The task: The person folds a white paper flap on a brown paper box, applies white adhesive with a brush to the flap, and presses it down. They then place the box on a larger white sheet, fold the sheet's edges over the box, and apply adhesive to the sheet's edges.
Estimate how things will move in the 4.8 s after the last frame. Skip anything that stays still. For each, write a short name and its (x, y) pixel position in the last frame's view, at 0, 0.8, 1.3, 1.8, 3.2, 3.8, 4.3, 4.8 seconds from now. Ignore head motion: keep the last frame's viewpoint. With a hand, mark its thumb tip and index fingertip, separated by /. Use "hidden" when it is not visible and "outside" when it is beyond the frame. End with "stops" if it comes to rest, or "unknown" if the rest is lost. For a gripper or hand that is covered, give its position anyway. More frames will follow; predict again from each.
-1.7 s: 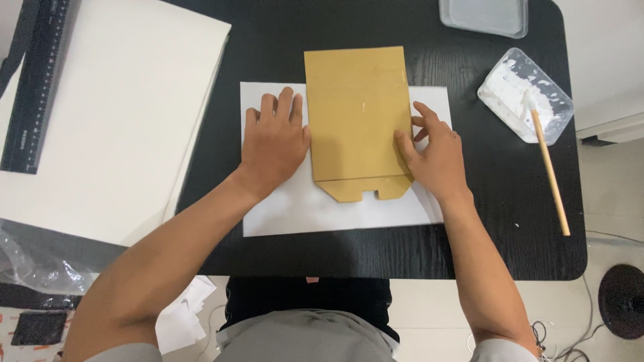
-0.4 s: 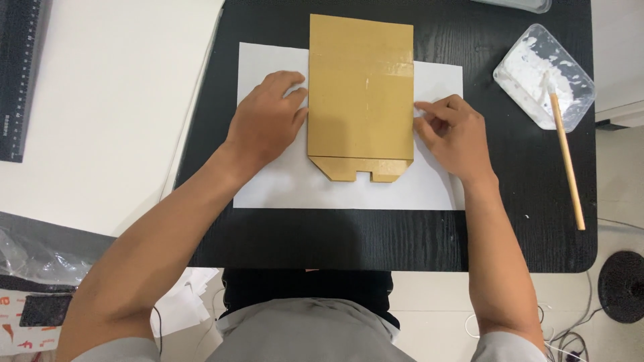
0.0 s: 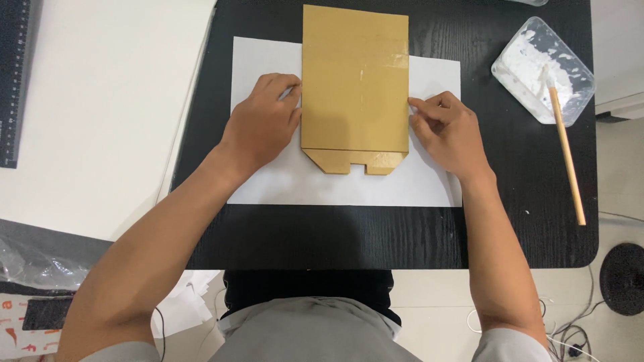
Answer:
brown flattened cardboard box: (355, 88) (355, 83) (355, 82) (355, 82) (350, 83) (358, 75) (371, 75) (374, 77)
white paper sheet: (345, 180) (345, 180) (345, 180) (345, 180) (371, 211) (355, 163) (369, 143) (372, 139)
left hand: (297, 109)/(296, 92) (293, 103)/(300, 82) (293, 103)/(299, 81) (291, 103)/(300, 81) (260, 57)/(243, 78) (364, 86)/(359, 77) (338, 90)/(352, 82) (347, 108)/(361, 86)
right hand: (415, 117)/(411, 101) (414, 117)/(409, 95) (410, 117)/(409, 94) (409, 117)/(409, 94) (396, 123)/(386, 103) (394, 125)/(379, 102) (400, 122)/(384, 102) (402, 120)/(392, 100)

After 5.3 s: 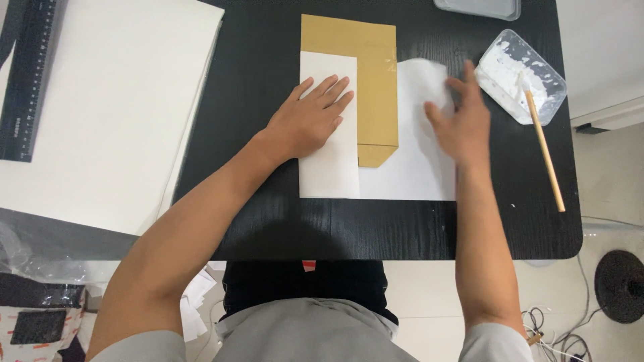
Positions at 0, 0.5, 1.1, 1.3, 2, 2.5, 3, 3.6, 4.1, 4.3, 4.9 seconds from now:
brown flattened cardboard box: (362, 88) (362, 88) (362, 88) (362, 88) (362, 88) (362, 88) (362, 88) (362, 88) (347, 86) stops
white paper sheet: (349, 131) (351, 127) (351, 127) (352, 128) (352, 127) (352, 123) (315, 141) (338, 168) stops
left hand: (340, 117)/(351, 95) (339, 116)/(351, 95) (343, 118)/(346, 92) (343, 115)/(350, 85) (343, 112)/(351, 83) (320, 70)/(320, 44) (265, 19)/outside (319, 97)/(317, 102) (292, 108)/(290, 82) stops
right hand: (430, 106)/(471, 64) (435, 97)/(436, 109) (353, 114)/(357, 125) (347, 113)/(354, 125) (364, 101)/(371, 69) (431, 103)/(412, 100) (359, 154)/(332, 146) (325, 172)/(296, 175) (399, 101)/(402, 81) (399, 102)/(396, 81) (400, 104)/(396, 81)

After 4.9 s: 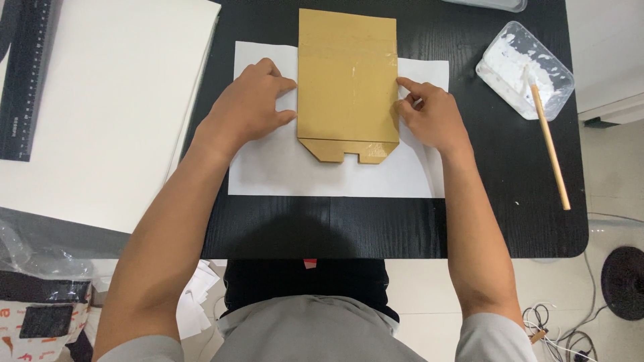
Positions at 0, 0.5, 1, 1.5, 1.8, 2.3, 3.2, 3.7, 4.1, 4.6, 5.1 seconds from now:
brown flattened cardboard box: (348, 86) (348, 87) (346, 86) (359, 82) (367, 79) (364, 85) (348, 37) stops
white paper sheet: (339, 170) (338, 171) (342, 170) (341, 149) (348, 143) (349, 127) stops
left hand: (292, 113)/(292, 86) (278, 98)/(262, 47) (262, 66)/(242, 85) (357, 90)/(354, 78) (353, 91)/(352, 90) (341, 110)/(353, 96) (339, 113)/(353, 94) (342, 117)/(347, 84) (342, 115)/(350, 90) (341, 115)/(349, 87) (297, 117)/(314, 94)
right hand: (402, 103)/(398, 79) (381, 111)/(395, 80) (380, 113)/(394, 81) (380, 111)/(394, 81) (382, 111)/(394, 81) (384, 113)/(396, 86) (437, 83)/(445, 99) (359, 95)/(360, 107) (354, 101)/(355, 65) (353, 103)/(350, 70) (350, 103)/(345, 71)

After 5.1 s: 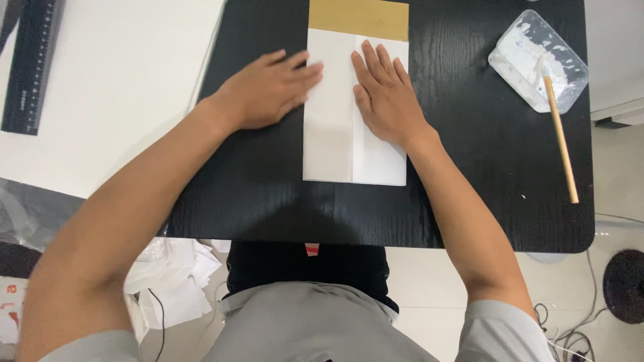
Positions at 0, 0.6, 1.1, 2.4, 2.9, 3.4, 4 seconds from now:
brown flattened cardboard box: (358, 19) (358, 19) (358, 19) (360, 18) (346, 11) (367, 68) (357, 66)
left hand: (304, 100)/(322, 77) (285, 212)/(303, 203) (343, 91)/(361, 85) (345, 95)/(365, 83) (338, 89)/(364, 75) (337, 86)/(346, 85) (365, 87)/(372, 92)
right hand: (358, 87)/(354, 54) (360, 88)/(355, 55) (360, 86)/(367, 46) (375, 224)/(402, 182) (369, 201)/(390, 167) (411, 194)/(450, 166) (416, 195)/(479, 162)

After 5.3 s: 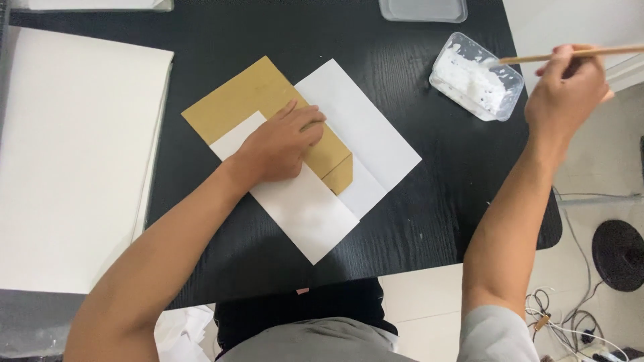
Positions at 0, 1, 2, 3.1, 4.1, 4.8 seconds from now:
wooden-handled glue brush: (569, 54) (544, 57) (435, 90) (417, 95) (423, 109) (435, 126)
left hand: (293, 143)/(310, 142) (299, 141)/(329, 124) (304, 143)/(332, 127) (315, 143)/(335, 123) stops
right hand: (568, 54)/(552, 59) (591, 70)/(570, 68) (428, 75)/(428, 85) (409, 81)/(409, 90) (412, 93)/(412, 99) (424, 110)/(422, 111)

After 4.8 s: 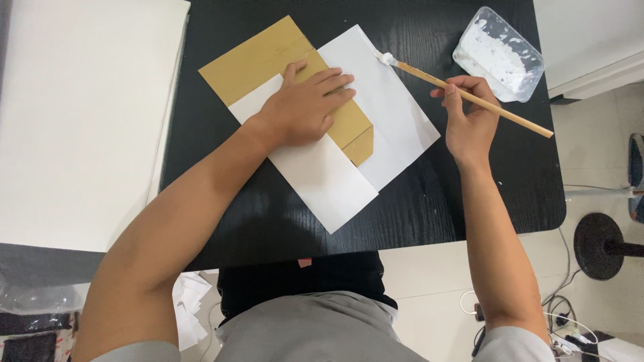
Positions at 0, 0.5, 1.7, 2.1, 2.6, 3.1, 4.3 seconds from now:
wooden-handled glue brush: (466, 96) (469, 111) (488, 147) (495, 155) (513, 167) (537, 181) (544, 153)
right hand: (449, 82)/(446, 83) (452, 99)/(449, 97) (474, 134)/(471, 132) (479, 143)/(474, 139) (492, 155)/(488, 149) (510, 168)/(505, 161) (521, 143)/(511, 139)

